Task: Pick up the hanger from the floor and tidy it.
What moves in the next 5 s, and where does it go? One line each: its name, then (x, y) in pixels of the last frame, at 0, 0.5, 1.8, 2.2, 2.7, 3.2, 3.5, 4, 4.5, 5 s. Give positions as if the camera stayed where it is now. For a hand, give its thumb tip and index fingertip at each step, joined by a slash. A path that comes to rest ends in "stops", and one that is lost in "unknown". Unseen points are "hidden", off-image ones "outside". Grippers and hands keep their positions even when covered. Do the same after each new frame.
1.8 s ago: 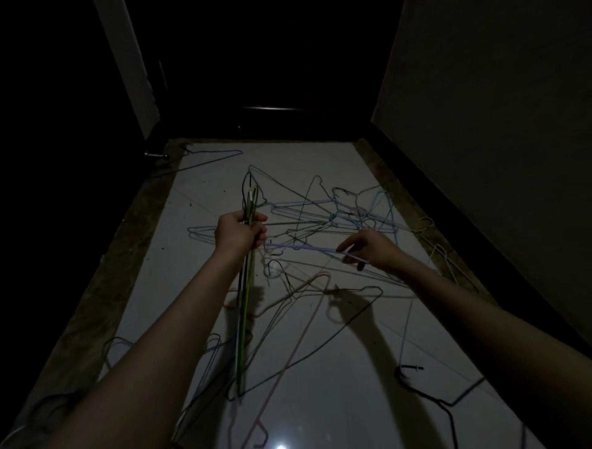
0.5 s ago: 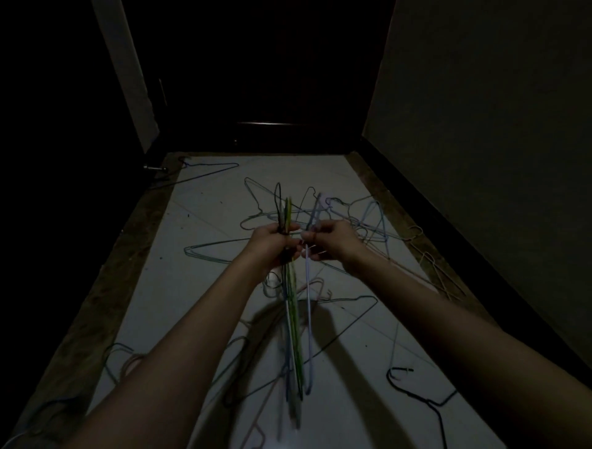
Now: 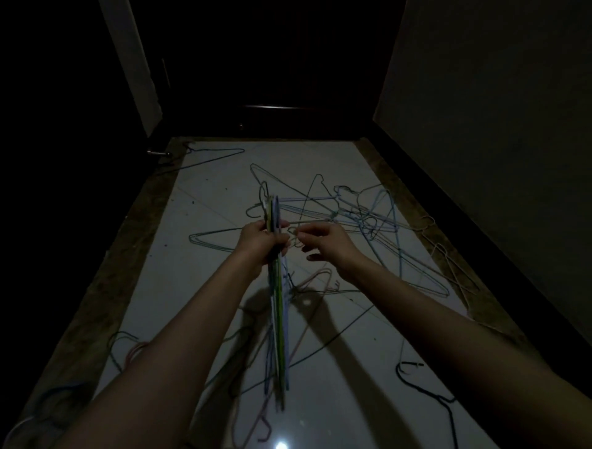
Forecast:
bundle of colored wire hangers: (277, 294) (249, 293) (252, 290) (270, 277) (294, 250) (297, 233) (285, 231) (287, 255) (287, 264) (301, 276)
lavender hanger: (284, 294) (256, 299) (258, 294) (275, 282) hidden hidden hidden hidden hidden hidden
dark green wire hanger: (305, 330) (304, 325) (340, 292) (327, 286) (325, 293) (340, 297) (360, 294) (381, 265) (406, 281) (394, 278)
pink hanger: (287, 352) (287, 352) (288, 315) (304, 327) (299, 333) (314, 327) (317, 317) (327, 295) stops
left hand: (289, 238)/(289, 225) (260, 241)/(262, 230) (264, 238)/(270, 228) (292, 226)/(289, 217) (316, 232)/(311, 222) (315, 223)/(311, 221) (305, 215)/(300, 216) (301, 207)/(297, 200) (301, 211)/(298, 201) (324, 232)/(324, 217)
right hand: (299, 235)/(295, 233) (298, 294)/(299, 289) (332, 247)/(332, 251) (329, 235)/(331, 239) (316, 231)/(318, 233) (328, 245)/(328, 247) (345, 248)/(347, 253) (377, 214)/(379, 223) (394, 225)/(394, 230) (386, 219)/(384, 228)

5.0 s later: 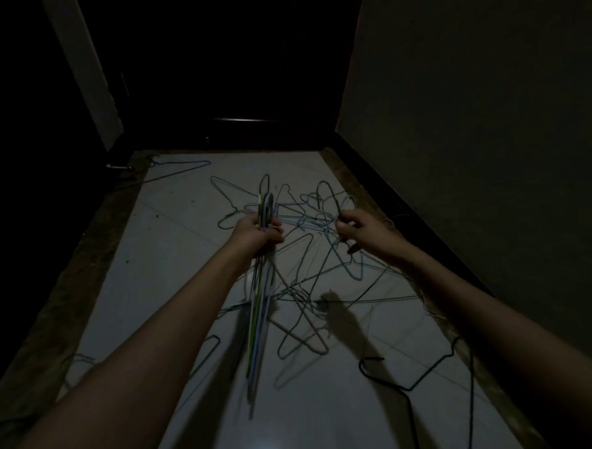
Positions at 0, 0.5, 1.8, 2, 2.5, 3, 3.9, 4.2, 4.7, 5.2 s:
bundle of colored wire hangers: (260, 282) (292, 291) (321, 321) (316, 317) (317, 307) (300, 297) (299, 295) (300, 291) (326, 293) (327, 299)
dark green wire hanger: (338, 276) (307, 287) hidden hidden hidden hidden hidden hidden hidden hidden
black hanger: (440, 398) (440, 398) (445, 425) (448, 427) (498, 407) (436, 316) (316, 300) (314, 299) (340, 299) (340, 304)
white wire hanger: hidden hidden (433, 327) (433, 327) (433, 327) (433, 327) (433, 327) (433, 327) (433, 327) (399, 308)
left hand: (281, 239)/(280, 225) (312, 254)/(311, 236) (341, 280)/(345, 266) (330, 275)/(335, 262) (323, 262)/(325, 250) (310, 251)/(314, 238) (302, 251)/(297, 221) (309, 245)/(311, 232) (333, 248)/(336, 237) (334, 254)/(338, 243)
right hand: (336, 223)/(335, 232) (313, 242)/(311, 235) (399, 404)/(405, 391) (404, 403)/(407, 394) (430, 355)/(420, 355) (399, 258)/(389, 254) (304, 238)/(301, 227) (326, 248)/(326, 242) (384, 318)/(393, 327) (400, 327)/(407, 331)

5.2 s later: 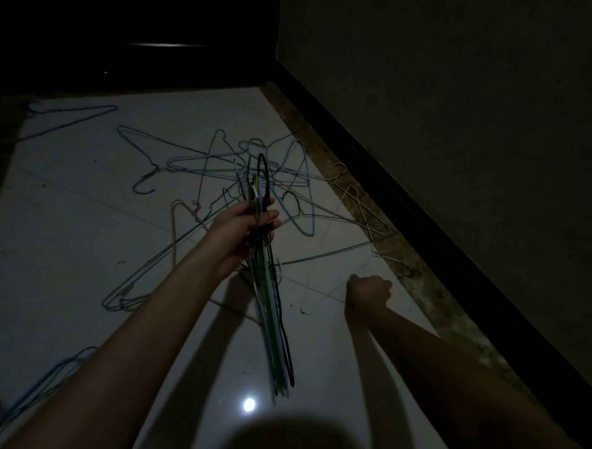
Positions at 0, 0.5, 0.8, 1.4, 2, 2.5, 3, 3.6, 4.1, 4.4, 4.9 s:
bundle of colored wire hangers: (265, 273) (257, 274) (274, 273) (294, 265) (180, 246) (171, 268) (149, 274) (131, 276) (64, 290) (23, 296) (72, 297)
black hanger: (277, 282) (269, 284) (287, 278) (308, 266) hidden hidden hidden hidden hidden hidden hidden
white wire hanger: (352, 270) (353, 261) (388, 268) (423, 243) outside hidden hidden hidden hidden hidden hidden
teal wire hanger: (168, 264) (168, 264) (168, 264) (168, 264) (168, 264) (168, 264) (168, 264) (184, 249) (125, 274) (85, 300) (69, 335)
left hand: (271, 215)/(274, 201) (264, 217)/(266, 203) (283, 214)/(285, 199) (294, 206)/(296, 186) (163, 199)/(138, 161) (163, 220)/(164, 206) (147, 223)/(148, 205) (138, 215)/(138, 202) (83, 216)/(77, 199) (38, 218)/(27, 198) (86, 236)/(92, 209)
right hand: (356, 282)/(364, 284) (357, 287)/(358, 290) (378, 280)/(381, 274) (398, 229)/(390, 217) (217, 243)/(195, 233) (224, 275)/(221, 268) (241, 272)/(249, 262) (252, 227)/(255, 225) (210, 198)/(217, 201) (186, 186)/(194, 187) (119, 191)/(125, 185)

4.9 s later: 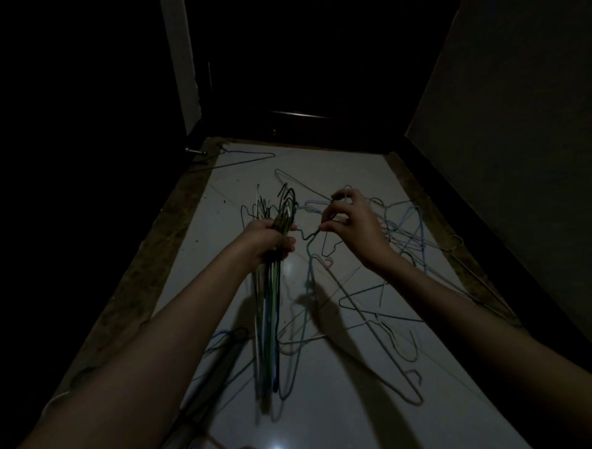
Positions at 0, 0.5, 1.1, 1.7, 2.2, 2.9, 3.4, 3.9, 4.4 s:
bundle of colored wire hangers: (270, 287) (292, 300) (292, 299) (287, 296) (271, 277) (274, 282) (292, 287) (296, 287) (265, 284)
teal wire hanger: (300, 310) (312, 304) (313, 306) (308, 299) (289, 287) (295, 292) (315, 297) (320, 295) (291, 292)
white wire hanger: (381, 310) (381, 310) (377, 306) (364, 273) (355, 198) (327, 241) (317, 264) (312, 268) (269, 261)
left hand: (292, 248)/(296, 232) (314, 253)/(315, 242) (308, 255)/(309, 246) (301, 251)/(302, 242) (285, 230)/(287, 219) (295, 235)/(295, 225) (312, 241)/(295, 218) (312, 236)/(305, 220) (271, 240)/(267, 228)
right hand: (320, 224)/(324, 222) (315, 227)/(320, 188) (377, 327)/(382, 314) (385, 291)/(383, 288) (374, 232)/(370, 229) (347, 217)/(338, 218) (322, 225)/(325, 213) (321, 210)/(318, 197) (323, 278)/(316, 241)

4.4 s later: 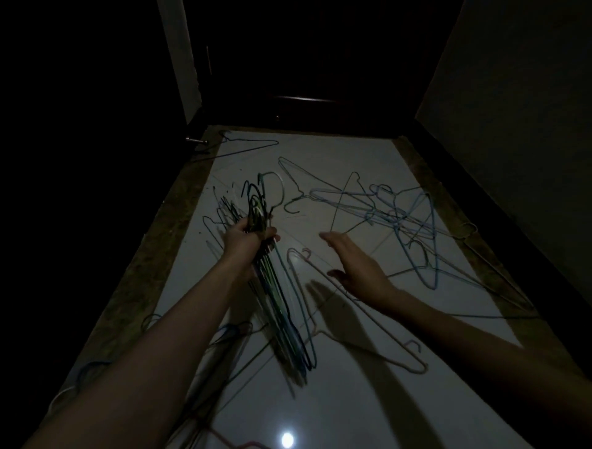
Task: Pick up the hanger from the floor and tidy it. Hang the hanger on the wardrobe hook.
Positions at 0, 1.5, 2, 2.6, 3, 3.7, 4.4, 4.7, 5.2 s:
bundle of colored wire hangers: (268, 278) (257, 259) (285, 263) (292, 259) (285, 257) (285, 235) outside hidden hidden
teal wire hanger: (294, 287) (275, 268) (307, 273) (319, 270) hidden hidden hidden hidden hidden
pink hanger: (344, 315) (326, 278) (337, 272) (295, 255) hidden hidden hidden hidden hidden
left hand: (274, 232)/(269, 219) (267, 202)/(266, 184) (299, 209)/(295, 194) (293, 213)/(289, 193) (277, 215)/(271, 203) (289, 201)/(275, 192) outside unknown
right hand: (329, 270)/(322, 232) (337, 214)/(341, 209) (330, 173)/(340, 179) (302, 151)/(296, 157) (291, 231)/(297, 222) (298, 249)/(298, 227) outside unknown

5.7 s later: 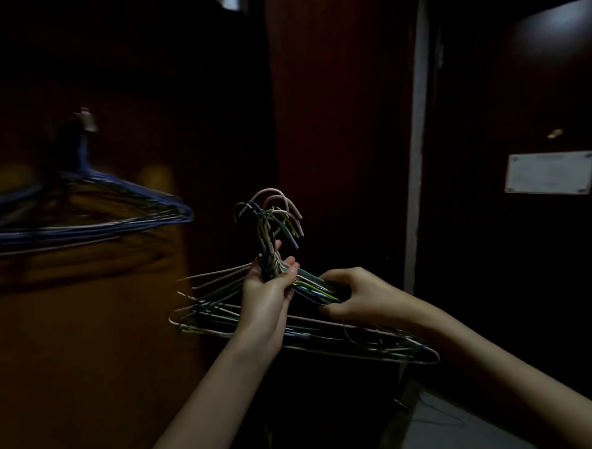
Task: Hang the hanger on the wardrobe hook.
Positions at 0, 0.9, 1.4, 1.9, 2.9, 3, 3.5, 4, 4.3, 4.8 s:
bundle of colored wire hangers: (294, 305) (126, 272) (97, 287) (76, 303) (76, 332) (68, 350) (70, 376) (102, 301) (104, 275) (79, 255)
pink hanger: hidden (154, 259) (126, 264) (133, 257) (165, 291) (167, 308) (137, 308) (128, 272) (123, 246) (112, 197)
left hand: (296, 270)/(287, 240) (124, 228)/(97, 217) (84, 235)/(38, 235) (57, 251)/(12, 251) (60, 264)/(43, 249) (55, 275)/(35, 257) (55, 297)/(33, 288) (85, 245)/(68, 238) (88, 221)/(68, 219) (59, 205)/(30, 198)
right hand: (318, 308)/(305, 289) (126, 232)/(124, 244) (95, 239)/(99, 254) (130, 214)/(131, 228) (154, 253)/(145, 254) (153, 262)/(149, 261) (129, 246)/(126, 247) (129, 241)/(129, 234) (166, 227)/(163, 225) (150, 176)/(146, 175)

